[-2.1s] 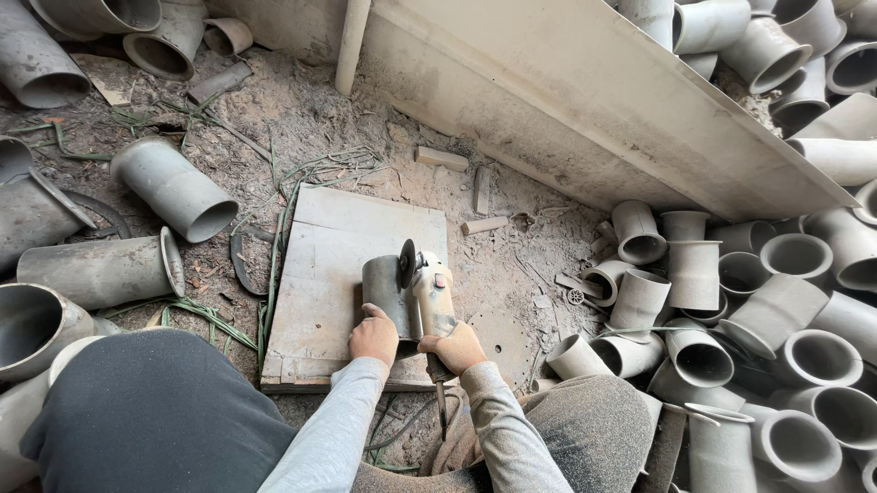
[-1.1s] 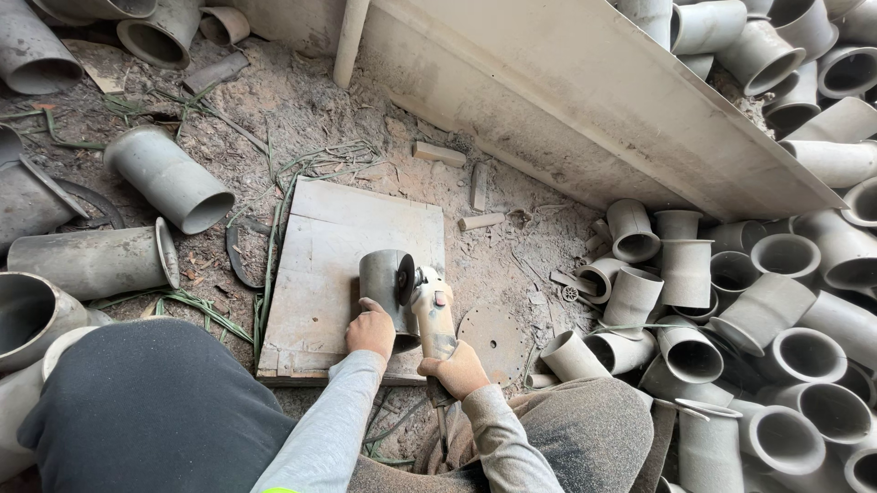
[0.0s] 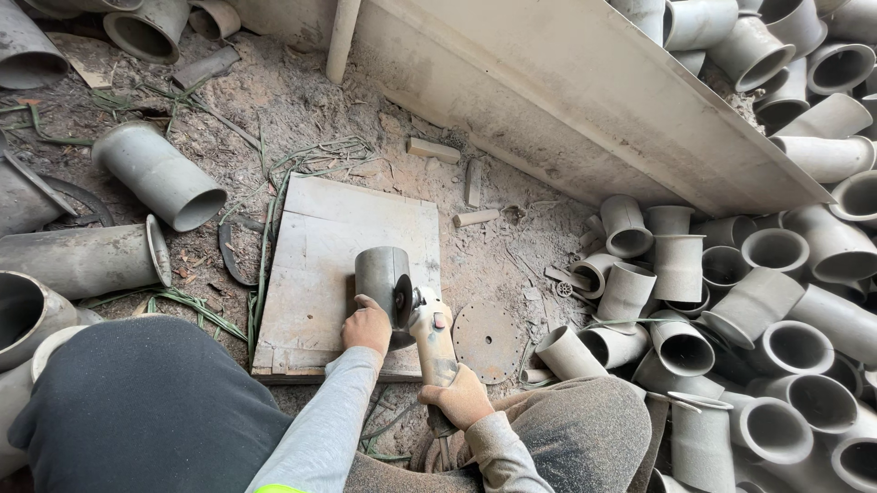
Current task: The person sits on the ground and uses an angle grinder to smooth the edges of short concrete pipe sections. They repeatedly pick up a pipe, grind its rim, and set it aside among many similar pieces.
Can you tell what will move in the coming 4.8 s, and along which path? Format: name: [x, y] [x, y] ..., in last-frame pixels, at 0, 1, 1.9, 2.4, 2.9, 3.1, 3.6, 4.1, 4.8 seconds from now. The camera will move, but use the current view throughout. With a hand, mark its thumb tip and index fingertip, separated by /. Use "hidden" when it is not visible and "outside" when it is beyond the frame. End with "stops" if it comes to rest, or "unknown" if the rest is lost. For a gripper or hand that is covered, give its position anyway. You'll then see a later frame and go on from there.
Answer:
angle grinder: [433, 337] [475, 344] [465, 331] [463, 318] [491, 316] [493, 319] [447, 271] [438, 260] [433, 263]
short grey flanged pipe: [382, 288] [364, 362] hidden hidden hidden hidden hidden hidden hidden
short grey flanged pipe: [55, 345] [55, 345] [55, 345] [162, 370] [407, 300] [404, 304] [395, 302] stops
left hand: [371, 315]/[354, 295] [360, 331]/[358, 321] [180, 283]/[175, 265] [138, 336]/[139, 316] [373, 332]/[375, 312] [380, 338]/[370, 301] [377, 326]/[360, 298] stops
right hand: [422, 396]/[439, 383] [456, 384]/[457, 381] [451, 378]/[452, 374] [450, 370]/[456, 355] [469, 369]/[473, 361] [474, 372]/[481, 358] [434, 315]/[438, 310] [428, 304]/[433, 304] [425, 308]/[431, 307]

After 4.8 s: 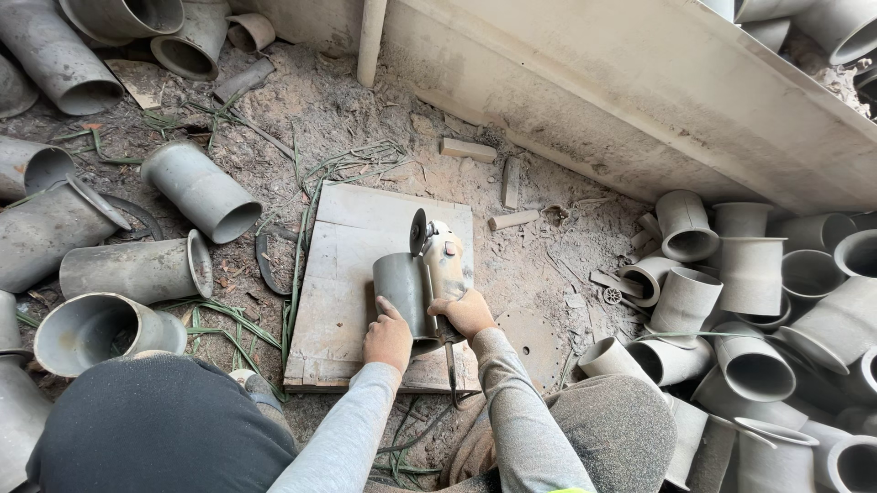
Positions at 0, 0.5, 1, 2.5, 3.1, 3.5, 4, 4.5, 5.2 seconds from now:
angle grinder: [443, 264] [443, 269] [447, 278] [448, 302] [450, 316] [450, 324] [452, 332] [456, 338] [475, 327]
right hand: [434, 311]/[442, 309] [434, 316]/[442, 308] [437, 325]/[444, 318] [440, 356]/[450, 346] [441, 370]/[454, 361] [441, 380]/[454, 370] [445, 392]/[463, 376] [446, 398]/[464, 381] [464, 385]/[472, 371]

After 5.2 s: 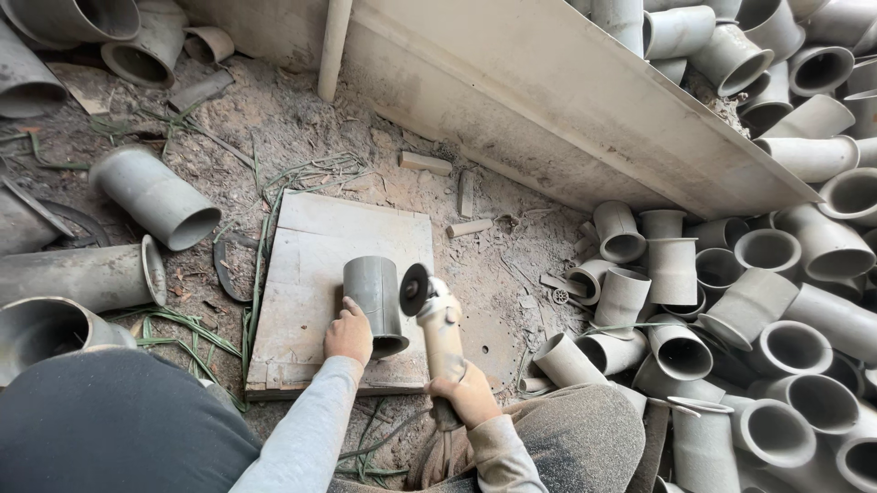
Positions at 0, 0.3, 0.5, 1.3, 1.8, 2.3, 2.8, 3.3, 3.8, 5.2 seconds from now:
angle grinder: [441, 329] [449, 344] [443, 339] [447, 326] [431, 322] [448, 325] [446, 319] [437, 290] [419, 275] [411, 275]
short grey flanged pipe: [373, 303] [343, 384] [339, 392] hidden hidden hidden hidden hidden hidden hidden
short grey flanged pipe: [58, 336] [58, 336] [58, 336] [58, 336] [145, 347] [378, 348] [383, 343] [396, 319] [387, 307] [369, 300]
left hand: [354, 323]/[341, 297] [330, 353]/[352, 335] [374, 326]/[392, 308] [142, 313]/[132, 296] [124, 303]/[109, 303] [358, 310]/[358, 295] [323, 401]/[312, 337] [351, 358]/[342, 313] [351, 350]/[338, 307] [352, 336]/[337, 302]
right hand: [431, 384]/[439, 371] [433, 386]/[436, 384] [425, 378]/[428, 377] [429, 369]/[430, 368] [418, 371]/[424, 362] [431, 368]/[436, 366] [428, 367]/[432, 362] [421, 339]/[429, 332] [408, 322]/[416, 313] [401, 322]/[410, 315]

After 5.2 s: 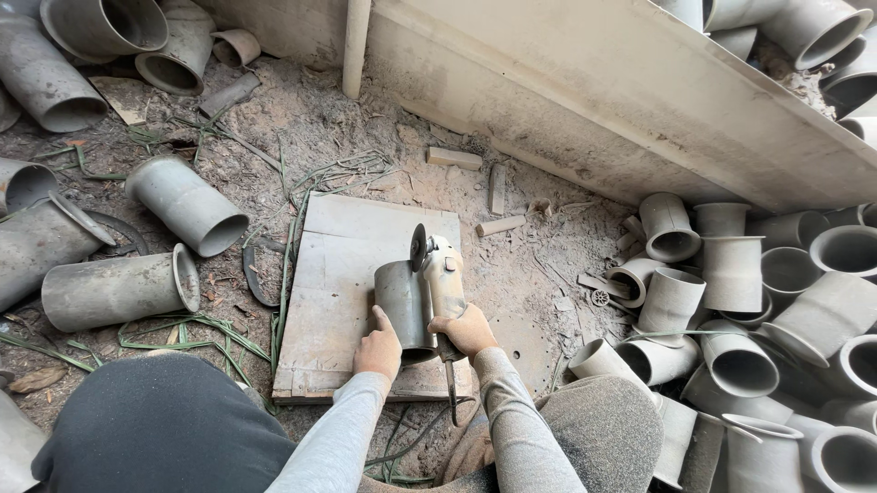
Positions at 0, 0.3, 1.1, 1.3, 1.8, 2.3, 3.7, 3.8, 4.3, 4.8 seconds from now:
angle grinder: [444, 279] [445, 281] [445, 293] [446, 296] [446, 303] [446, 311] [451, 333] [452, 335] [452, 343] [453, 347]
right hand: [434, 327]/[442, 319] [435, 331]/[445, 319] [436, 345]/[443, 335] [435, 348]/[443, 338] [436, 356]/[444, 346] [436, 365]/[447, 354] [441, 395]/[457, 378] [442, 395]/[458, 379] [441, 403]/[457, 386] [445, 411]/[462, 395]

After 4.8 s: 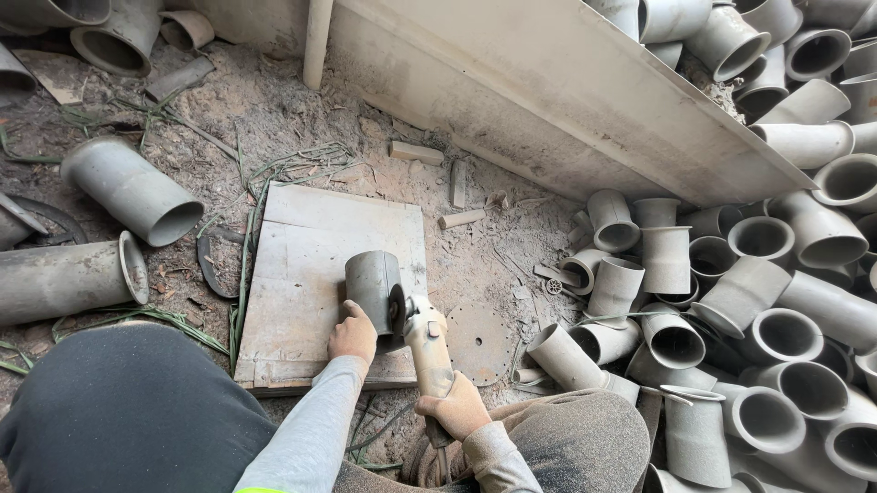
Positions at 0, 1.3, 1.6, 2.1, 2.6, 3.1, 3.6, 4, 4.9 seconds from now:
angle grinder: [428, 344] [468, 324] [456, 314] [431, 312] [452, 315] [454, 290] [433, 265] [429, 264] [427, 271]
short grey flanged pipe: hidden hidden [146, 444] [152, 381] [357, 310] [390, 311] [385, 302] stops
left hand: [359, 323]/[341, 299] [234, 270]/[230, 259] [112, 429]/[104, 415] [205, 330]/[196, 328] [367, 323]/[346, 290] [367, 348]/[358, 304] [362, 338]/[348, 308] stops
right hand: [421, 407]/[436, 390] [454, 367]/[453, 364] [442, 362]/[441, 359] [420, 363]/[427, 348] [438, 362]/[442, 358] [438, 337]/[443, 328] [420, 308]/[426, 302] [417, 308]/[425, 300] [417, 315]/[428, 307]

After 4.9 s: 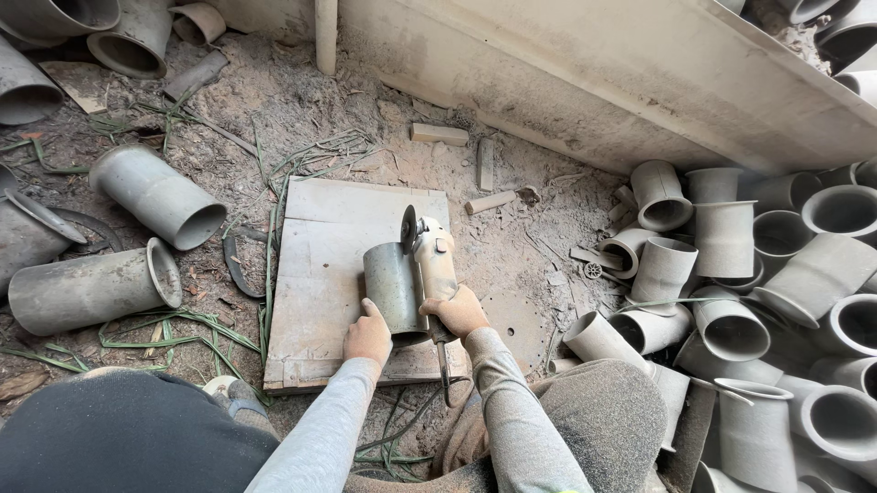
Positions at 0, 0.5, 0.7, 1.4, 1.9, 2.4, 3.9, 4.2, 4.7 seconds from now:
angle grinder: [434, 262] [436, 266] [437, 269] [440, 277] [440, 284] [442, 292] [448, 318] [450, 324] [452, 330]
right hand: [426, 309]/[439, 298] [428, 315]/[435, 307] [429, 317]/[436, 310] [432, 328]/[439, 320] [433, 335]/[443, 324] [434, 345]/[444, 335] [439, 378]/[454, 361] [440, 384]/[452, 368] [444, 390]/[456, 372]

